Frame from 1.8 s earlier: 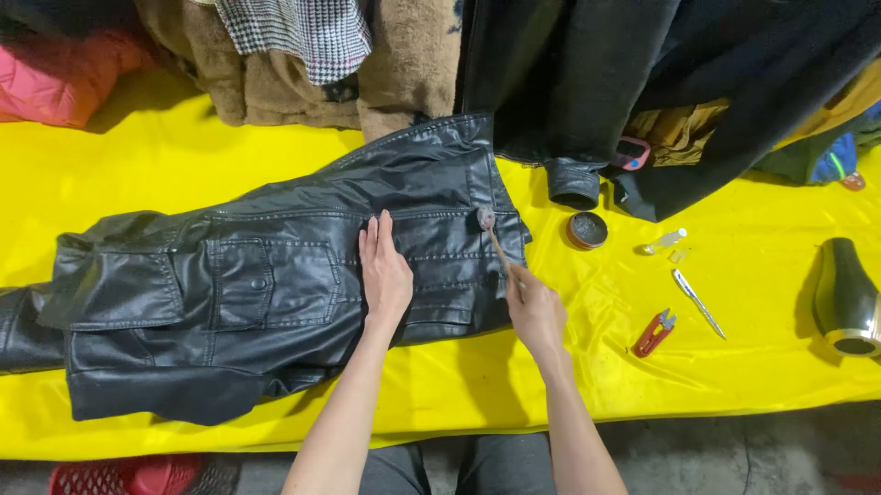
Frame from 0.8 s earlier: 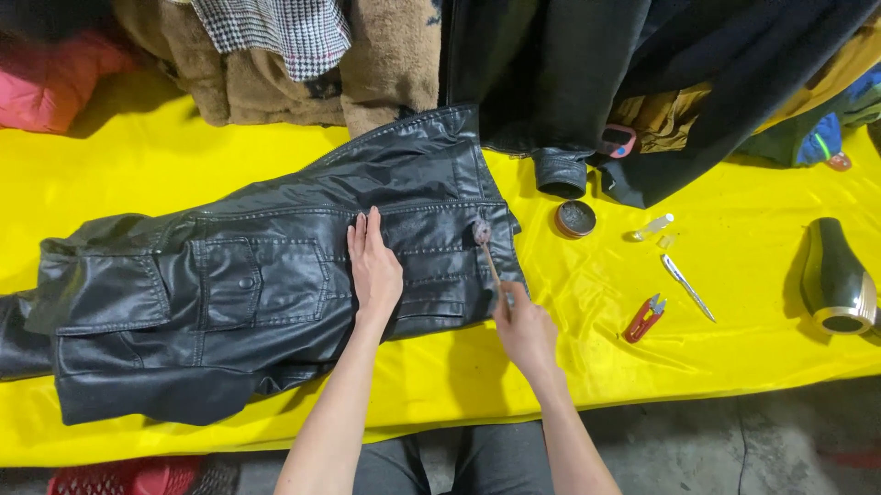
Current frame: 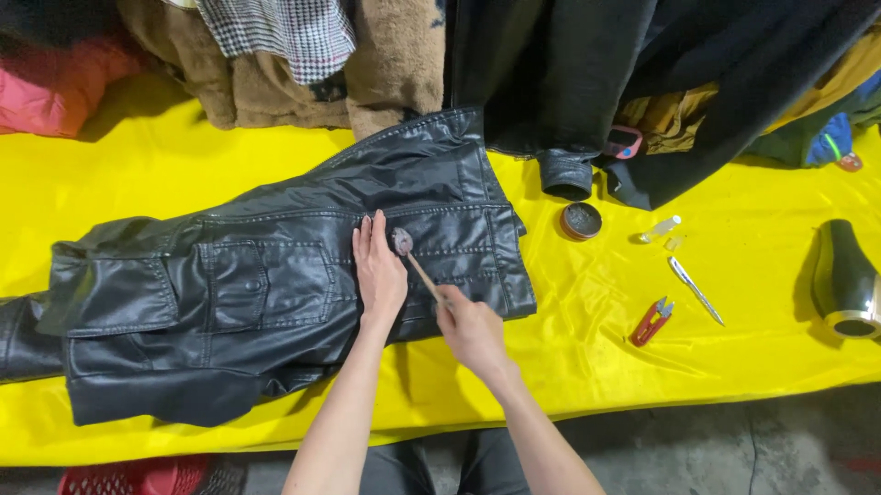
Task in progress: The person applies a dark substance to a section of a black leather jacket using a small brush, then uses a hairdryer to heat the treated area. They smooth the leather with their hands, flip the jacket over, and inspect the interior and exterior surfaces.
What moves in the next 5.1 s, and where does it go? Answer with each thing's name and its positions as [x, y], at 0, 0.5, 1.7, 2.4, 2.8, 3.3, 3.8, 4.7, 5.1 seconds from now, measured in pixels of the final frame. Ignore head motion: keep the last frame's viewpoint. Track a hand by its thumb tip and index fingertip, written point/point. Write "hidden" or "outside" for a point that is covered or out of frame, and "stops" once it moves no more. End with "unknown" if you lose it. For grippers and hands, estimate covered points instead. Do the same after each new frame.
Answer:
small wooden-handled dauber brush: [420, 271] [414, 260] [482, 256] [473, 271] [494, 253] [484, 249] [583, 247] [586, 258] [586, 258]
right hand: [443, 310]/[438, 294] [434, 300]/[431, 284] [493, 295]/[493, 283] [485, 315]/[485, 301] [507, 293]/[503, 277] [495, 287]/[493, 270] [586, 278]/[585, 271] [664, 230]/[710, 215] [664, 217]/[675, 218]

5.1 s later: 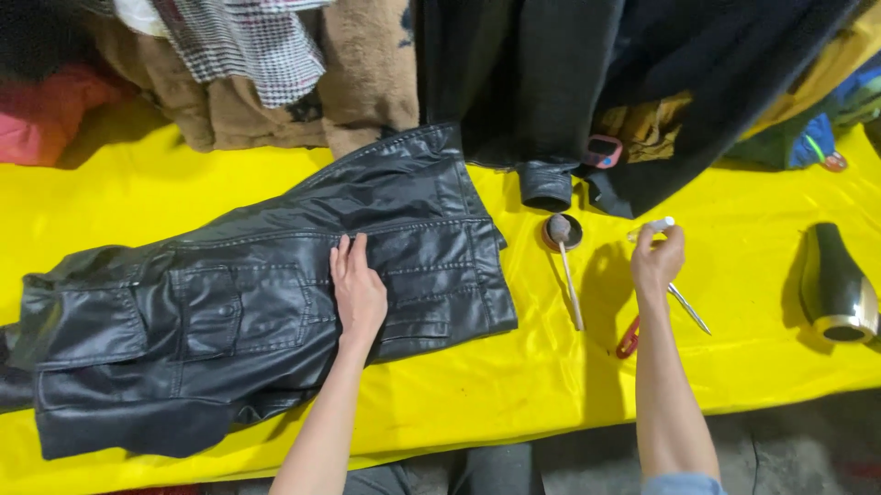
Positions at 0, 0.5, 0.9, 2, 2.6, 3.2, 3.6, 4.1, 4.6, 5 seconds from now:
small clear spray bottle with white top: [654, 228] [412, 266] [409, 262] [406, 248] [472, 243] [381, 254] [425, 232] [465, 251] [429, 242] [393, 252]
right hand: [646, 226]/[658, 227] [410, 277]/[407, 248] [403, 269]/[408, 246] [401, 255]/[401, 236] [464, 249]/[468, 233] [375, 260]/[376, 245] [418, 240]/[423, 224] [460, 258]/[464, 242] [421, 253]/[423, 234] [388, 257]/[390, 243]

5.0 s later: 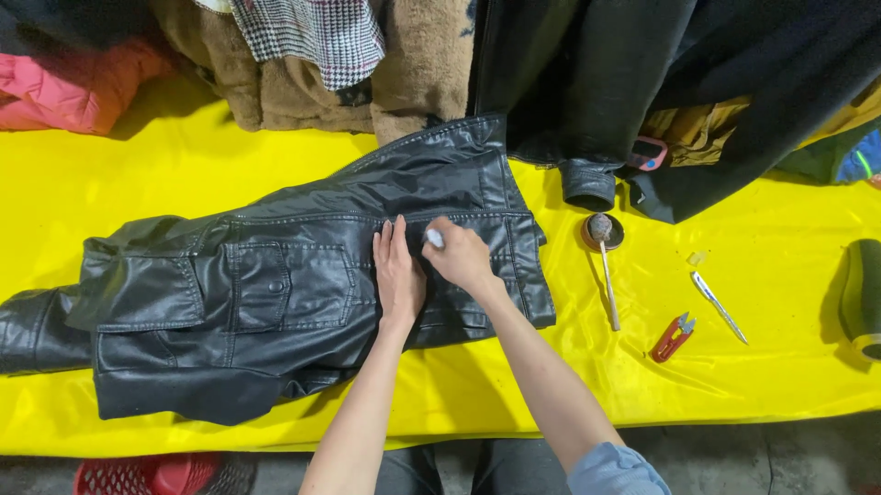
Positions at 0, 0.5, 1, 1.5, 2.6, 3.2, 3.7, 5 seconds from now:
small clear spray bottle with white top: [435, 239] [455, 230] [518, 235] [480, 235] [470, 237] [507, 229] [426, 230] [494, 246]
right hand: [428, 244]/[429, 231] [444, 236]/[447, 220] [510, 239]/[513, 224] [470, 243]/[473, 229] [462, 240]/[464, 228] [498, 230]/[504, 219] [415, 232]/[415, 216] [483, 249]/[486, 234]

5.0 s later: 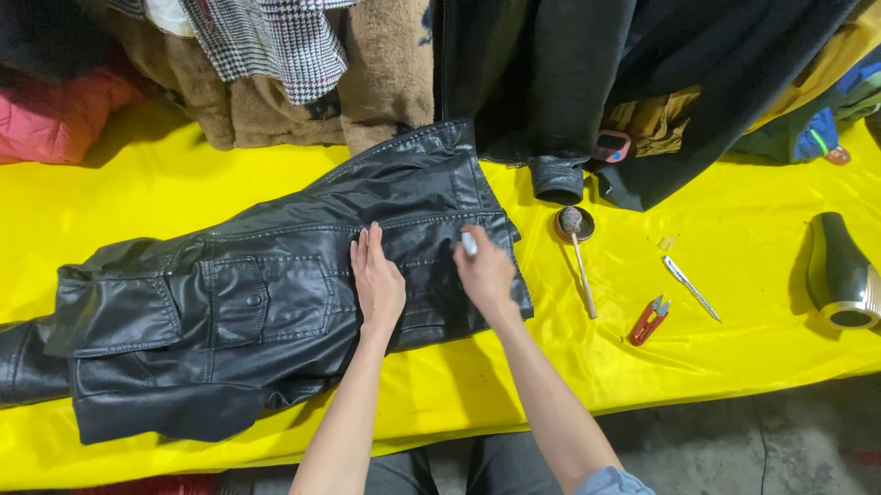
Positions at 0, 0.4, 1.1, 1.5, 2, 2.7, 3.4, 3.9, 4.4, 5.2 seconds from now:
small wooden-handled dauber brush: [581, 261] [581, 261] [581, 261] [581, 261] [581, 261] [581, 261] [581, 261] [581, 261] [581, 261] [458, 268]
small clear spray bottle with white top: [469, 245] [467, 211] [431, 247] [467, 241] [415, 232] [432, 250] [646, 223] [654, 230] stops
right hand: [459, 249]/[461, 234] [457, 216]/[464, 201] [418, 251]/[424, 238] [458, 247]/[463, 235] [407, 237]/[408, 224] [422, 254]/[425, 243] [636, 218]/[642, 213] [641, 228]/[655, 218] [602, 275]/[621, 265] [492, 288]/[489, 283]

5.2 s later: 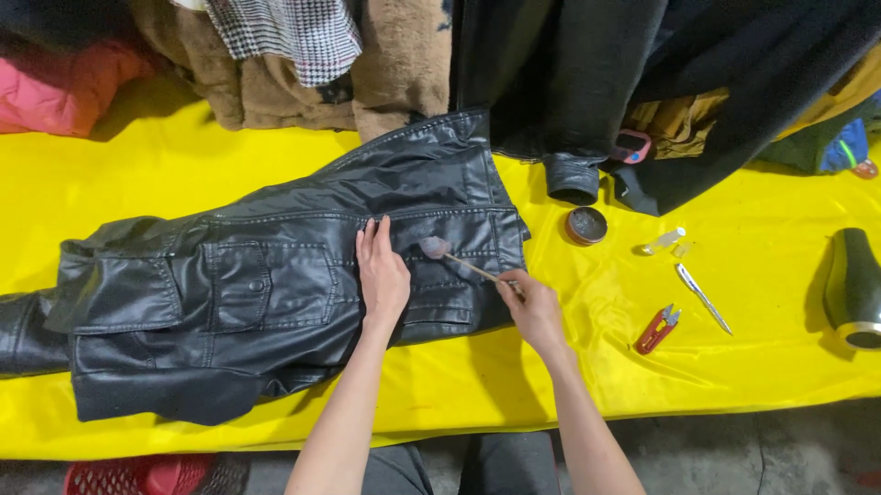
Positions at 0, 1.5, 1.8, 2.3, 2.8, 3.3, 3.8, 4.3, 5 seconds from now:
small wooden-handled dauber brush: [465, 264] [494, 247] [505, 251] [519, 264] [501, 266] [470, 264] [442, 255] [489, 244] [522, 251]
left hand: [386, 256]/[385, 221] [385, 254]/[382, 219] [386, 255]/[384, 220] [386, 255]/[385, 222] [386, 256]/[386, 222] [387, 256]/[388, 222] [386, 256]/[383, 221] [387, 256]/[383, 219] [411, 225]/[406, 205]
right hand: [499, 286]/[496, 281] [529, 262]/[523, 273] [538, 265]/[527, 273] [557, 278]/[545, 288] [539, 273]/[528, 282] [509, 272]/[502, 280] [477, 263]/[475, 266] [522, 261]/[516, 270] [554, 289]/[536, 295]

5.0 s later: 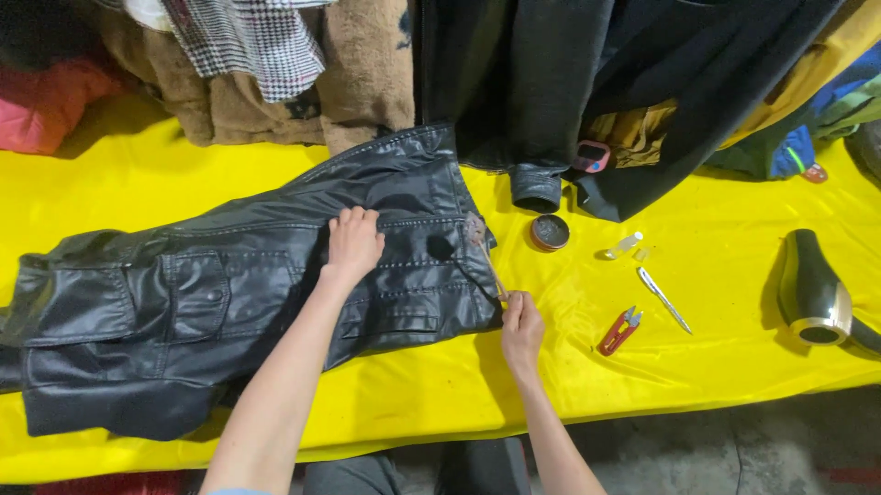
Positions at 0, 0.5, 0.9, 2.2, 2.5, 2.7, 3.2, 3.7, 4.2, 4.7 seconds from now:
small wooden-handled dauber brush: [487, 260] [503, 259] [581, 250] [572, 262] stops
black and gold hair dryer: [814, 289] [814, 289] [814, 289] [816, 284] [814, 287] [815, 285] [811, 291] [810, 293] [806, 291] [795, 281]
left hand: [381, 237]/[376, 218] [376, 238]/[369, 226] [382, 241]/[372, 239] stops
right hand: [520, 296]/[503, 302] [528, 298]/[509, 302] [619, 272]/[607, 282] [779, 315]/[878, 333] [773, 319]/[869, 348] [776, 311]/[867, 333] [760, 317]/[834, 313] [805, 344]/[866, 323] [790, 329]/[850, 331] [783, 315]/[818, 325]

